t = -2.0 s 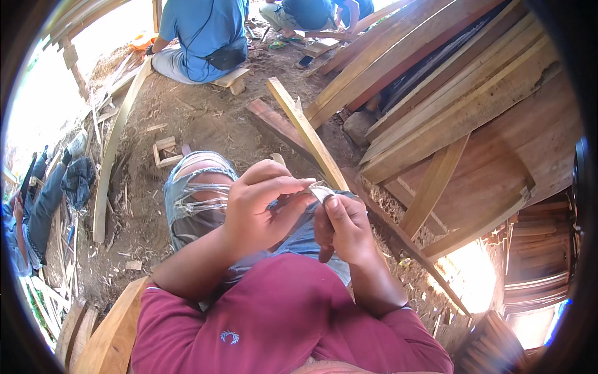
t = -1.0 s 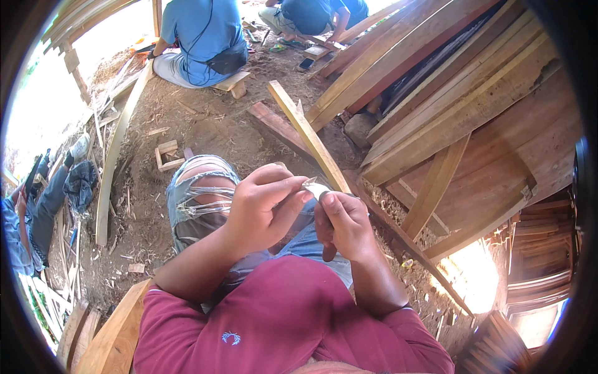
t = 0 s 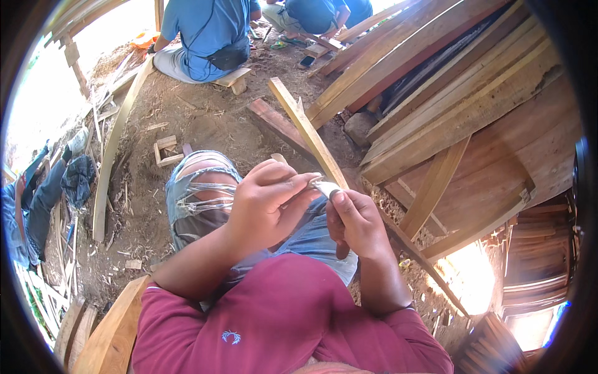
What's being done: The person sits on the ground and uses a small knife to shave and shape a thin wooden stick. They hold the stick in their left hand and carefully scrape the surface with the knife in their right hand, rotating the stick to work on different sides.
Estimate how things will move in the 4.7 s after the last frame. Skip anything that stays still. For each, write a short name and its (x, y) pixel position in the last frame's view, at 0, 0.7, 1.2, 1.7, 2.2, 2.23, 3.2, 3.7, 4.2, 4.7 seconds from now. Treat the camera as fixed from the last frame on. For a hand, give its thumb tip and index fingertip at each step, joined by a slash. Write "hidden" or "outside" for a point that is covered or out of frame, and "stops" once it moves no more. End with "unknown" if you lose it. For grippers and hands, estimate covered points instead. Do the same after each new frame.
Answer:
small curved knife with wooden handle: (335, 199) (333, 200) (328, 202) (334, 199) (325, 199) (325, 199) (331, 201) (332, 200) (342, 200) (315, 193)
thin wooden stick: (290, 195) (287, 196) (290, 197) (289, 194) (285, 195) (285, 195) (289, 196) (291, 191) (275, 194) (280, 194)
reddish-brown sandpaper piece: (278, 160) (274, 157) (277, 157) (281, 158) (271, 154) (271, 154) (270, 155) (288, 163) (286, 211) (286, 214)
left hand: (311, 194)/(317, 176) (309, 194)/(308, 180) (311, 196)/(308, 181) (312, 195)/(314, 175) (309, 193)/(307, 176) (309, 193)/(307, 176) (309, 198)/(313, 177) (306, 191)/(310, 176) (277, 157)/(293, 162) (288, 176)/(295, 170)
right hand: (337, 186)/(332, 219) (336, 190)/(324, 218) (334, 197)/(312, 221) (335, 190)/(322, 216) (328, 190)/(314, 218) (328, 191)/(313, 219) (333, 193)/(322, 222) (336, 192)/(326, 221) (319, 197)/(318, 190) (319, 186)/(301, 208)

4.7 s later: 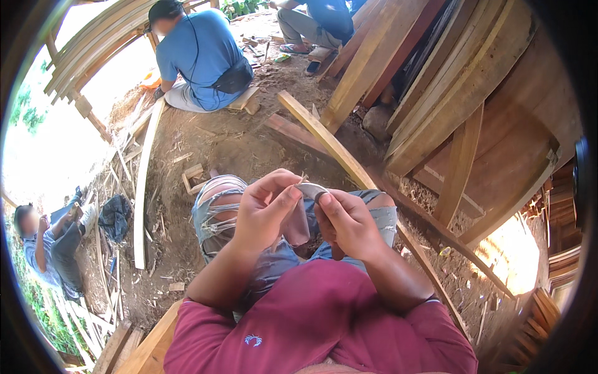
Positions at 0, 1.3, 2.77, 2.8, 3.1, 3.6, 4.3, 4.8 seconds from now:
small curved knife with wooden handle: (322, 199) (325, 205) (329, 209) (329, 209) (330, 208) (354, 194) (358, 180) (341, 197)
thin wooden stick: (288, 206) (272, 197) (288, 205) (288, 205) (288, 205) (310, 200) (315, 182) (302, 194)
reddish-brown sandpaper piece: (296, 223) (267, 172) (296, 182) (296, 183) (295, 181) hidden hidden hidden
left hand: (292, 188)/(300, 180) (303, 200)/(303, 184) (313, 209)/(308, 191) (314, 209)/(308, 192) (314, 208)/(307, 192) (330, 203)/(325, 189) (331, 187)/(327, 172) (318, 193)/(321, 184)
right hand: (323, 192)/(312, 215) (325, 198)/(316, 223) (328, 202)/(315, 225) (327, 202)/(314, 224) (328, 203)/(319, 226) (357, 191)/(353, 215) (334, 182)/(338, 169) (316, 199)/(317, 192)

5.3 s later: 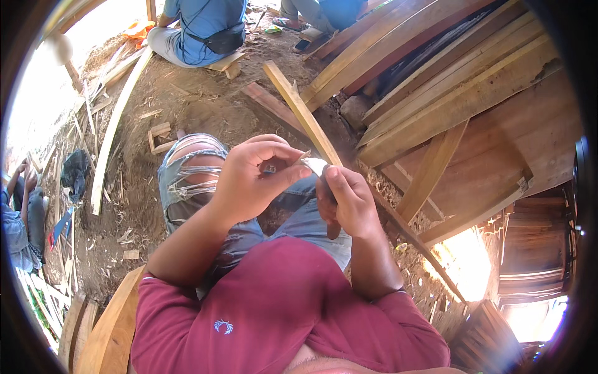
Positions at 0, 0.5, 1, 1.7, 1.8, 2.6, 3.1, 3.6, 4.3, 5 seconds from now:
small curved knife with wooden handle: (326, 174) (327, 177) (320, 178) (348, 171) (351, 172) (351, 174) (358, 170) (320, 179) (320, 183) (319, 184)
thin wooden stick: (285, 165) (290, 169) (286, 169) (289, 171) (289, 171) (300, 174) (298, 171) stops
left hand: (305, 171)/(301, 161) (306, 173)/(301, 162) (303, 171)/(293, 162) (307, 173)/(298, 163) (305, 173)/(298, 162) (307, 179)/(304, 168) (309, 178)/(303, 169) stops
right hand: (332, 164)/(318, 193) (331, 165)/(324, 196) (323, 169)/(310, 197) (342, 166)/(324, 174) (334, 160)/(324, 157) (320, 166)/(319, 167) (330, 160)/(330, 164) (325, 171)/(310, 195) (325, 172)/(317, 208) (324, 177)/(308, 205)

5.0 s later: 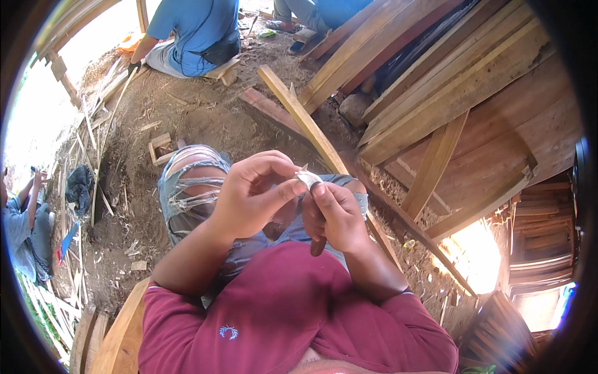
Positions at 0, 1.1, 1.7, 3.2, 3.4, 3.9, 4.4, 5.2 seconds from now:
small curved knife with wooden handle: (317, 189) (318, 187) (340, 178) (317, 184) (317, 181) (317, 184) (319, 184) (318, 189)
left hand: (298, 185)/(296, 178) (305, 184)/(295, 175) (306, 184)/(294, 174) (297, 177)/(298, 166) (298, 180)/(298, 168) (300, 178)/(295, 166) (302, 181)/(299, 163) (303, 186)/(301, 167)
right hand: (321, 181)/(307, 210) (319, 181)/(306, 206) (346, 173)/(324, 202) (321, 172)/(309, 204) (321, 171)/(315, 203) (321, 176)/(307, 202) (324, 177)/(312, 205) (321, 179)/(314, 212)

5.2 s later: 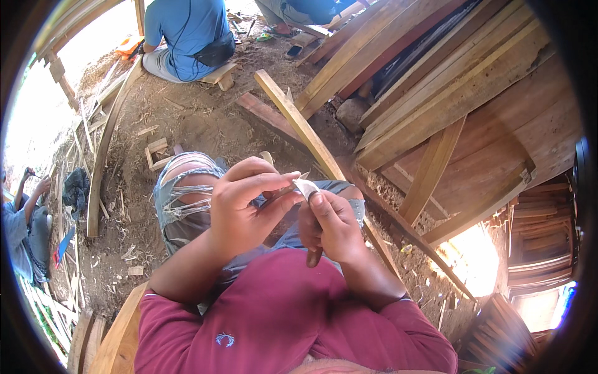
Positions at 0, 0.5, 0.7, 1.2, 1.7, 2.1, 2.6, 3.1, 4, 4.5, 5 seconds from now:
small curved knife with wooden handle: (314, 198) (315, 202) (314, 203) (313, 201) (319, 195) (331, 185) (335, 234) (341, 250) stops
thin wooden stick: (280, 192) (281, 195) (282, 197) (282, 197) (284, 187) (262, 201) (238, 186) (283, 207) (302, 188) (317, 190) (316, 213)
reddish-brown sandpaper piece: hidden hidden hidden hidden hidden (272, 215) (253, 203) (288, 224) (324, 192) (330, 194) (326, 207)
left hand: (298, 196)/(296, 177) (297, 197)/(297, 179) (297, 201)/(298, 181) (298, 198)/(293, 183) (297, 193)/(293, 175) (275, 164)/(285, 158) (235, 139)/(264, 136) (309, 169)/(325, 177) (313, 176)/(313, 171) (308, 200)/(302, 194) (314, 226)/(302, 222)
right hand: (316, 188)/(309, 221) (318, 193)/(305, 220) (318, 195)/(301, 222) (316, 192)/(306, 225) (328, 189)/(308, 209) (333, 177)/(325, 185) (334, 230)/(338, 229) (329, 203)/(309, 169) (328, 200)/(328, 190) (329, 192)/(329, 183) (329, 217)/(326, 209)

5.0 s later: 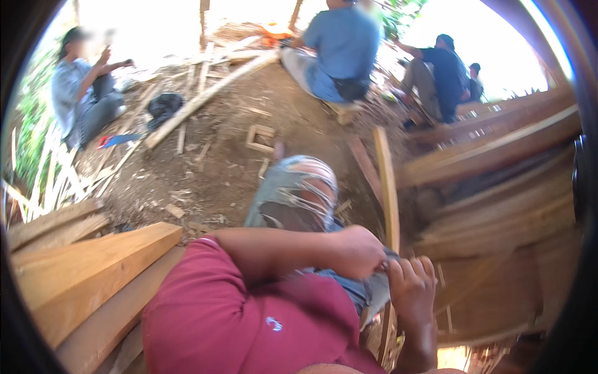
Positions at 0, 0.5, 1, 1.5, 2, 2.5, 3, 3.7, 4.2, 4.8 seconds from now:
thin wooden stick: (383, 264) (403, 271) (400, 245) (399, 229) (391, 258) (387, 255) (391, 249) (408, 231) (408, 233) (408, 238)
reddish-brown sandpaper piece: (394, 263) (431, 277) (496, 287) (427, 258) (411, 251) (400, 260) (452, 274) (394, 296) (356, 318) hidden
left hand: (374, 272)/(366, 265) (384, 275)/(372, 267) (379, 248)/(371, 251) (385, 239)/(386, 249) (379, 262)/(380, 276) (375, 260)/(371, 269) (371, 251)/(367, 257) (378, 240)/(375, 247) stops
right hand: (391, 271)/(393, 264) (423, 282)/(427, 274) (500, 279)/(502, 274) (418, 257)/(432, 250) (401, 256)/(412, 246) (396, 272)/(402, 272) (468, 278)/(462, 260) (396, 300)/(401, 296) (360, 320)/(367, 318) (374, 314)/(379, 310)

